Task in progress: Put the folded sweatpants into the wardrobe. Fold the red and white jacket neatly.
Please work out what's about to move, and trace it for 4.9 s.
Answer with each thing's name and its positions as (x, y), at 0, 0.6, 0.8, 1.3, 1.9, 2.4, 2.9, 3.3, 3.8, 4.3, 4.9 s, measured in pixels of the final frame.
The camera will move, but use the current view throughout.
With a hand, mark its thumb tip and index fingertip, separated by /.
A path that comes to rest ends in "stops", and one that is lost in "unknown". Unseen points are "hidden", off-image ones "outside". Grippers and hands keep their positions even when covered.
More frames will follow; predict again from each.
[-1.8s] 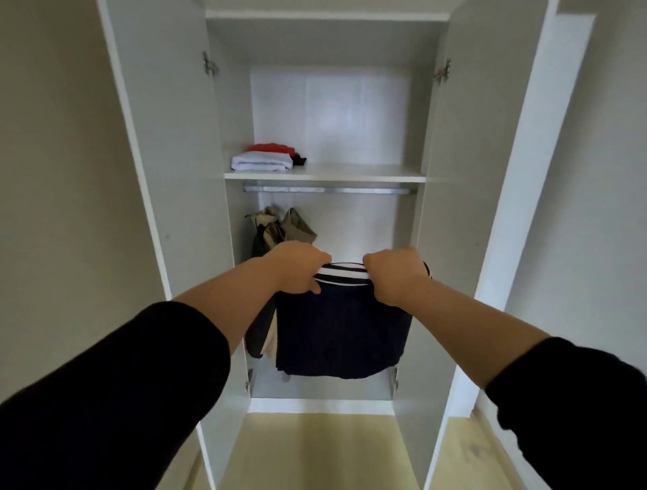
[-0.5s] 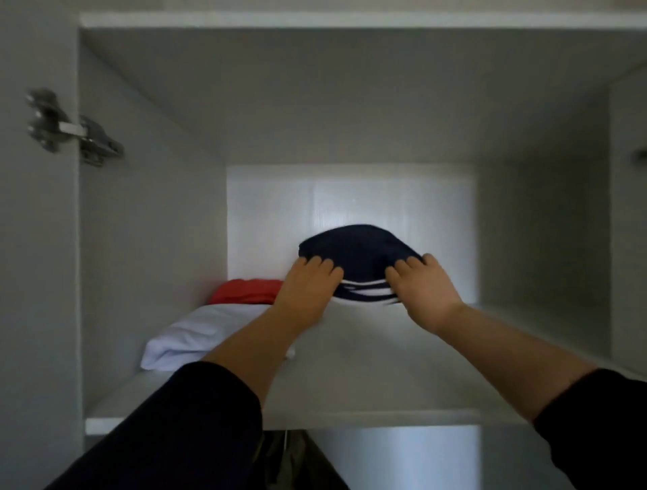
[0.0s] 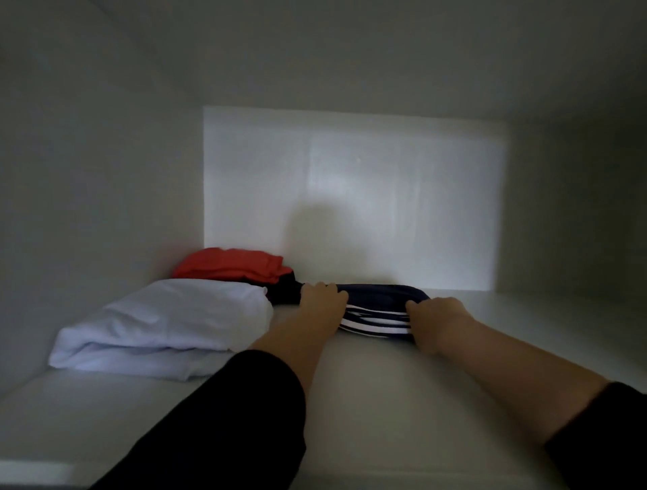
folded navy sweatpants with white stripes: (374, 306) (351, 293) (349, 292) (353, 299) (347, 367) (347, 367) hidden hidden hidden hidden hidden
left hand: (329, 313)/(337, 292) (323, 304)/(329, 290) (318, 301)/(324, 289) (352, 333)/(342, 304) outside/(531, 448) unknown
right hand: (422, 331)/(413, 305) (384, 307)/(381, 289) (371, 309)/(376, 292) (390, 322)/(389, 289) outside/(593, 455) unknown

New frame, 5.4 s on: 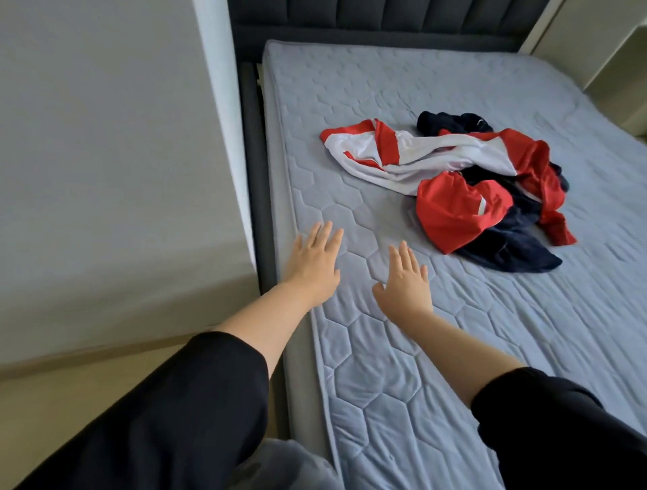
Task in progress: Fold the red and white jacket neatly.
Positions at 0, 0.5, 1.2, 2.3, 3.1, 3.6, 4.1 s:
red and white zip jacket: (445, 162) (445, 162) (430, 183) (429, 227) (408, 301) (400, 307) (393, 313)
left hand: (337, 264)/(337, 223) (369, 304)/(353, 257) (368, 295)/(356, 275) (375, 315)/(379, 308) (365, 308)/(375, 308) (349, 323)/(360, 319) (314, 307)/(291, 281)
right hand: (381, 281)/(394, 245) (439, 254)/(446, 217) (400, 303)/(411, 303) (450, 344)/(446, 351) (425, 375)/(415, 375) (425, 303)/(447, 267) (493, 260)/(514, 249)

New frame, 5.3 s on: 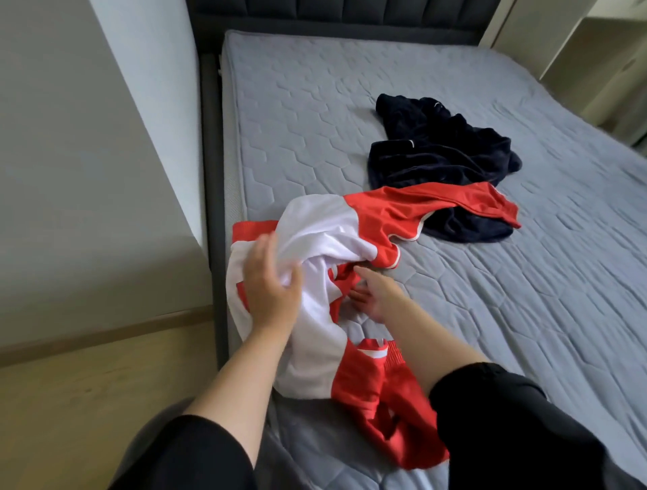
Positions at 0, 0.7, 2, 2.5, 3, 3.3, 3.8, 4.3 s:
red and white zip jacket: (318, 283) (353, 259) hidden hidden hidden hidden hidden hidden
left hand: (293, 261)/(277, 237) (361, 200)/(357, 203) unknown
right hand: (350, 272)/(351, 277) (422, 98)/(406, 97) unknown

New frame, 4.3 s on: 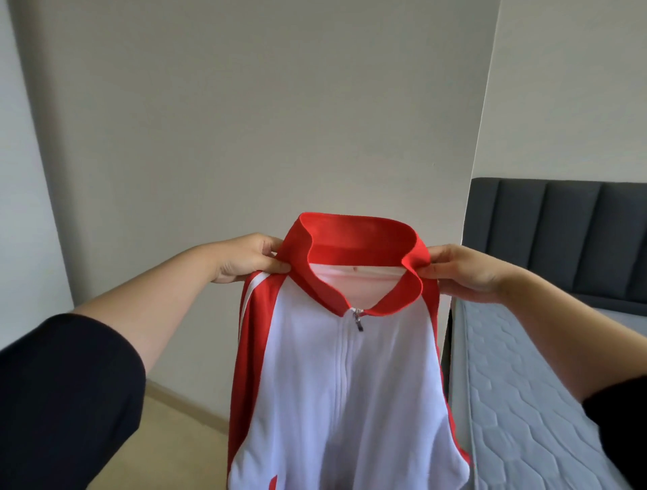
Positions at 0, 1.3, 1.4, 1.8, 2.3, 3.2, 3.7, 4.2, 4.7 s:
red and white zip jacket: (344, 394) (366, 377) (366, 367) (368, 326) (489, 338) outside outside outside outside
left hand: (286, 273)/(305, 263) (318, 256)/(312, 259) (318, 253)/(311, 254) (315, 236)/(318, 232) (398, 208)/(406, 206) (560, 433)/(548, 429) (539, 400)/(539, 410) outside outside
right hand: (413, 276)/(395, 271) (426, 264)/(428, 267) (425, 261)/(427, 261) (418, 242)/(428, 241) (570, 208)/(595, 211) outside outside outside outside

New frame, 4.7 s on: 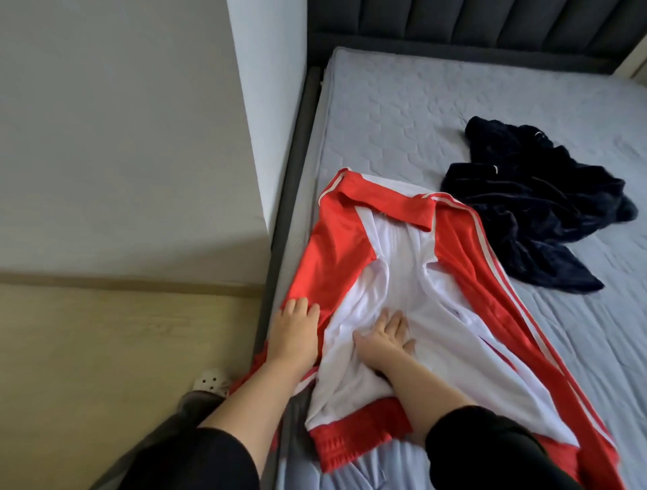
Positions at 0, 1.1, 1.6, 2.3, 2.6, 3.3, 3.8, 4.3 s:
red and white zip jacket: (402, 308) (390, 309) (388, 320) (393, 326) (398, 322) (408, 338) (415, 341) (414, 339)
left hand: (312, 321)/(315, 300) (320, 322)/(320, 305) (305, 349)/(305, 346) (337, 427)/(363, 399) (351, 381)/(361, 380) (394, 467)/(426, 418) (392, 461)/(420, 413) (362, 427)/(396, 398)
right hand: (359, 328)/(388, 310) (363, 321)/(385, 307) (395, 378)/(393, 360) (444, 451)/(430, 422) (446, 418)/(443, 403) (562, 467)/(552, 479) outside (524, 458)/(516, 429)

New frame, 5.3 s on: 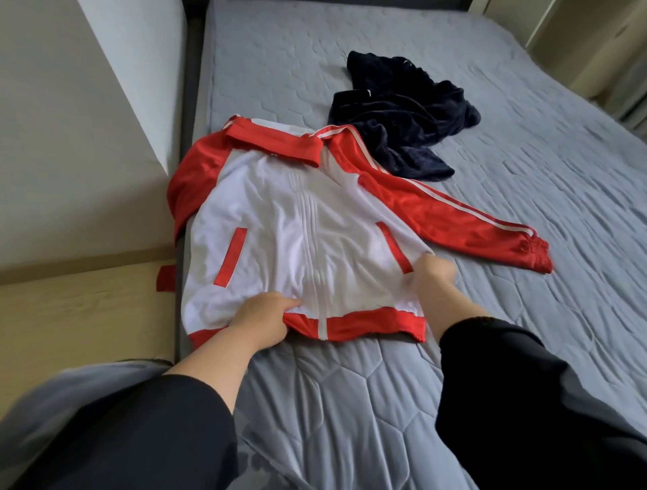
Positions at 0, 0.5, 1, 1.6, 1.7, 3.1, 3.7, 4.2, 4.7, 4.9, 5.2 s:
red and white zip jacket: (308, 237) (312, 240) (313, 237) (313, 254) (312, 256) (317, 264) (317, 264) (317, 264) (322, 256) (326, 258) (317, 263)
left hand: (275, 317)/(303, 295) (292, 319)/(310, 316) (275, 314)/(297, 302) (284, 350)/(285, 348) (290, 366)/(282, 361) (236, 269)/(213, 248) (196, 243)/(191, 230) (194, 208)/(201, 207) (169, 223)/(172, 213) (154, 227)/(158, 227) (126, 196)/(133, 190)
right hand: (421, 257)/(421, 258) (382, 300)/(386, 295) (388, 315)/(381, 311) (375, 340)/(393, 342) (374, 340)/(393, 344) (344, 263)/(359, 245) (322, 262)/(330, 239) (268, 183)/(275, 154) (272, 158)/(254, 139) (286, 165)/(264, 157) (267, 187)/(256, 166)

